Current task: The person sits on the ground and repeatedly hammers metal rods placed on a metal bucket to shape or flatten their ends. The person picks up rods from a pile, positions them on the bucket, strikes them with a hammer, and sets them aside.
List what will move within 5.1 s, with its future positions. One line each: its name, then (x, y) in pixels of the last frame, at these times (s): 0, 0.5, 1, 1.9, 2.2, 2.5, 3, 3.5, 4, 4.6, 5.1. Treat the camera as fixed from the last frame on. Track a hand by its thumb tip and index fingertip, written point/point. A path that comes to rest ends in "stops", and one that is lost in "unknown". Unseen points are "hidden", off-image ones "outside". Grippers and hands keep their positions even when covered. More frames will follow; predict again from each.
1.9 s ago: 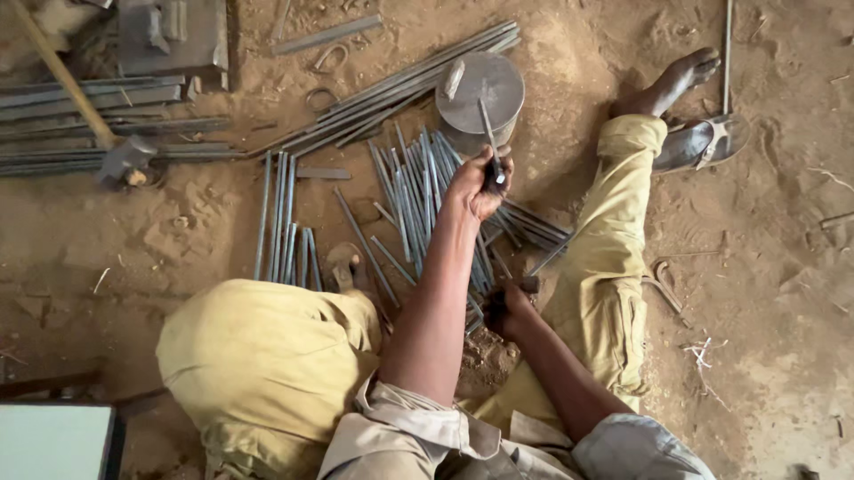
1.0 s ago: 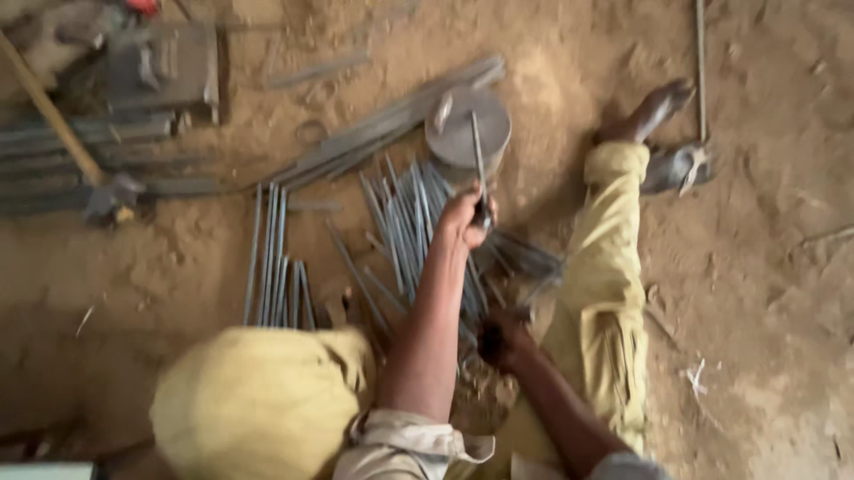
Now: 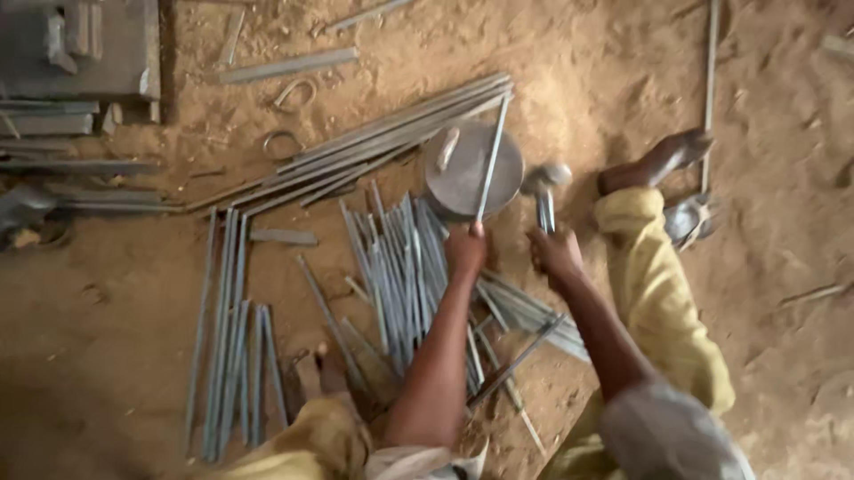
short steel rod: (492, 161) (487, 175) (494, 201) (482, 227) (483, 209) (482, 203) (486, 179) (496, 152) (505, 209) (503, 220) (390, 253)
short metal-handled hammer: (546, 195) (564, 190) (525, 354) (487, 390) (540, 339) (696, 234) (563, 131) (536, 179) (494, 412) (485, 376) hidden
left hand: (481, 223)/(476, 235) (477, 237)/(477, 249) (489, 241)/(500, 250) (473, 259)/(484, 264) (471, 263)/(476, 272) (472, 256)/(470, 264) (476, 238)/(473, 251) (483, 210)/(481, 231) (494, 240)/(500, 244) (497, 244)/(510, 246) (394, 265)/(425, 264)
right hand: (531, 234)/(535, 239) (533, 210)/(536, 221) (505, 383)/(505, 394) (476, 369)/(479, 385) (517, 377)/(512, 381) (630, 259)/(626, 255) (549, 182)/(549, 193) (528, 214)/(534, 230) (480, 395)/(487, 406) (486, 348)/(484, 368) (575, 353)/(578, 374)

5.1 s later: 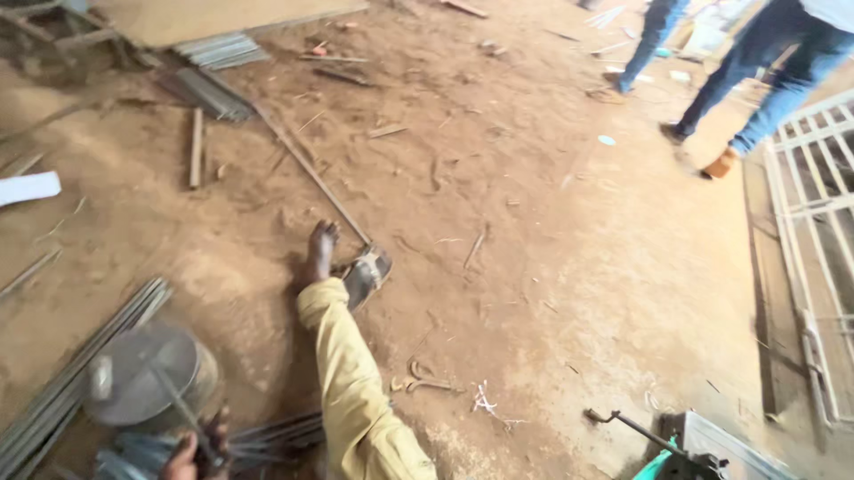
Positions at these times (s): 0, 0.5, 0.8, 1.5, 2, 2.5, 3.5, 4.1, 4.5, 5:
short steel rod: (184, 411) (219, 356) (204, 381) (233, 346) (252, 323) (251, 318) (248, 319) (323, 319) (330, 297) (296, 258)
left hand: (196, 418)/(227, 397) (225, 372)/(253, 355) (229, 385)/(244, 373) (279, 357)/(282, 354) (271, 349)/(277, 335) (264, 343)/(272, 336) (280, 348)/(284, 346) (341, 347)/(344, 343) (349, 308)/(355, 311) (332, 284)/(335, 285)
right hand: (413, 369)/(421, 383) (405, 370)/(417, 387) (417, 368)/(430, 385) (344, 444)/(366, 460) (342, 433)/(357, 446) (339, 433)/(347, 449) (339, 433)/(349, 446) (330, 438)/(320, 453) (328, 444)/(320, 457) (337, 440)/(334, 453)

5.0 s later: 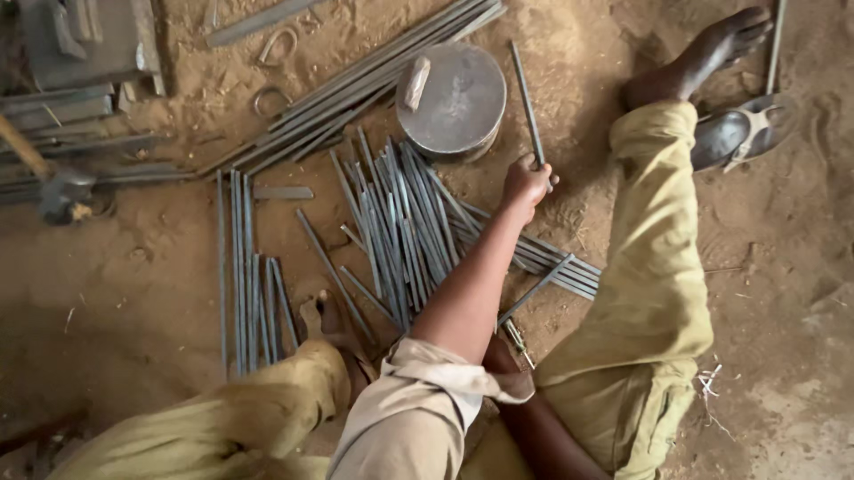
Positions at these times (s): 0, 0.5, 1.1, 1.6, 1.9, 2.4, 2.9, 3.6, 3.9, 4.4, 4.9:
short steel rod: (528, 109) (503, 119) (495, 165) stops
short steel rod: hidden hidden hidden hidden hidden (397, 258) (441, 194) (463, 210) (460, 215) (453, 202) (468, 189)
short metal-handled hammer: hidden (483, 311) (488, 316) (497, 306) (495, 298) (493, 309) (490, 328) (494, 335) (492, 337) (512, 335) (544, 56)
left hand: (551, 166)/(552, 169) (495, 206)/(489, 193) (151, 216)/(145, 210) (391, 272)/(389, 278) (413, 310)/(375, 297) (413, 322)/(410, 319) (460, 249)/(466, 252) (456, 246)/(475, 233) (465, 247)/(476, 244) (451, 278)/(459, 300) (467, 259)/(468, 276)
right hand: (466, 326)/(458, 333) (474, 313)/(472, 327) (487, 297)/(490, 314) (489, 306)/(493, 317) (491, 301)/(488, 309) (489, 303)/(489, 318) (489, 315)/(489, 333) (490, 318)/(490, 336) (491, 318)/(487, 335) (500, 307)/(497, 319) (510, 108)/(521, 90)

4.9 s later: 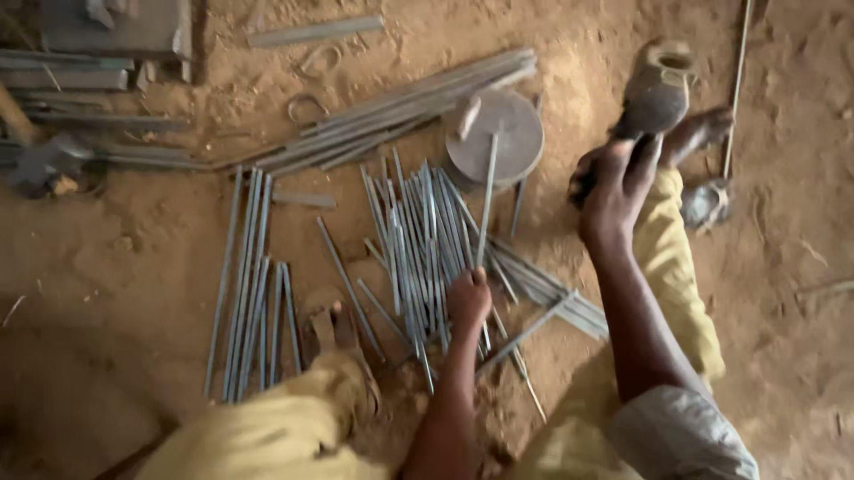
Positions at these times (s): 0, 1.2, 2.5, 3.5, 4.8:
short steel rod: (487, 204) (479, 216) (491, 222) (488, 223) (503, 218)
short metal-handled hammer: (651, 104) (518, 127) (661, 88) (625, 75) (556, 202)
left hand: (481, 268)/(476, 284) (479, 274)/(481, 289) (486, 277)/(494, 302) (482, 279)/(494, 299) (500, 268)/(503, 280)
right hand: (618, 139)/(614, 127) (517, 157)/(518, 173) (601, 137)/(596, 128) (578, 129)/(574, 126) (547, 233)/(549, 251)

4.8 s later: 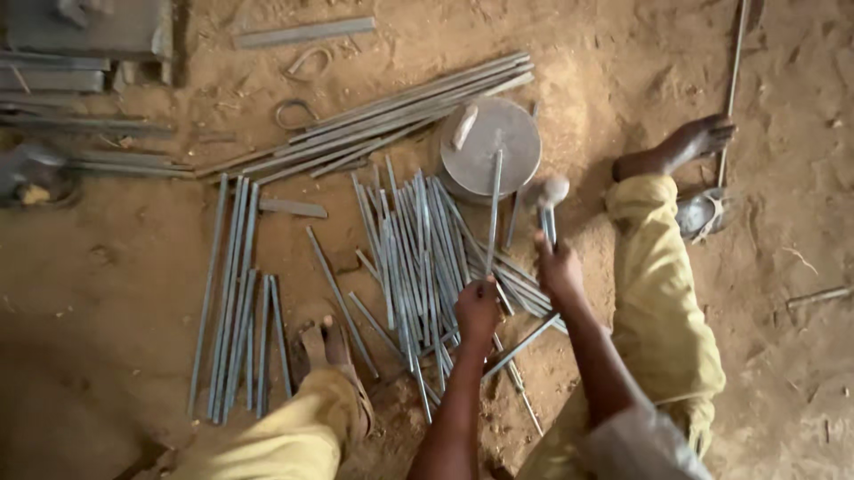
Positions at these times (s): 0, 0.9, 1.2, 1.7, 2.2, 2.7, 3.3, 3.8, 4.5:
short steel rod: (494, 219) (498, 234) (496, 205) (508, 202) (498, 213) (497, 220) (495, 221) (500, 226) (497, 216)
short metal-handled hammer: (548, 203) (528, 245) (523, 251) (535, 238) (752, 108) (524, 147) (519, 145) (801, 96) (532, 193)
left hand: (491, 271)/(493, 282) (504, 272)/(491, 268) (489, 277)/(480, 277) (496, 279)/(490, 275) (494, 277)/(491, 287) (496, 276)/(495, 284) (503, 281)/(502, 292) (505, 288)/(500, 293) (502, 280)/(509, 293)
right hand: (538, 234)/(540, 252) (525, 265)/(518, 286) (523, 268)/(515, 287) (534, 260)/(524, 277) (657, 154)/(651, 127) (535, 181)/(524, 199) (531, 171)/(540, 178) (664, 109)/(659, 102) (525, 232)/(528, 240)

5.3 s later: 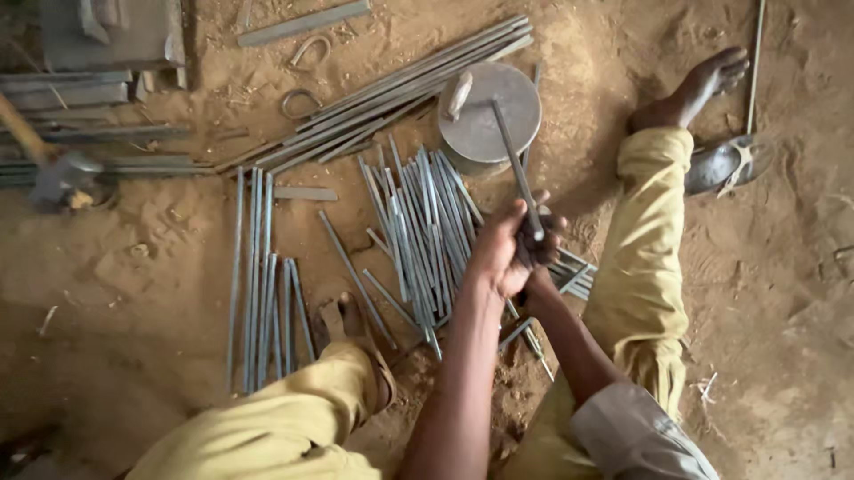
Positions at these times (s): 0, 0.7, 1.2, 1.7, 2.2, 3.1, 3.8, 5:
short steel rod: (516, 168) (512, 164) (518, 159) (496, 141) (485, 106) (482, 130) (483, 160) (482, 211)
short metal-handled hammer: (540, 224) (522, 227) (518, 225) (513, 225) (558, 194) (643, 57) (638, 30) (496, 314)
left hand: (514, 201)/(541, 198) (511, 204)/(524, 202) (526, 201)/(525, 206) (509, 213)/(493, 209) (485, 185)/(471, 189) (480, 206)/(475, 222) (475, 231)/(468, 245) (474, 248)/(495, 250)
right hand: (522, 242)/(502, 247) (503, 245)/(501, 269) (503, 241)/(496, 269) (495, 248)/(493, 262) (539, 232)/(539, 230) (577, 118)/(566, 107) (574, 87)/(565, 91) (490, 305)/(493, 323)

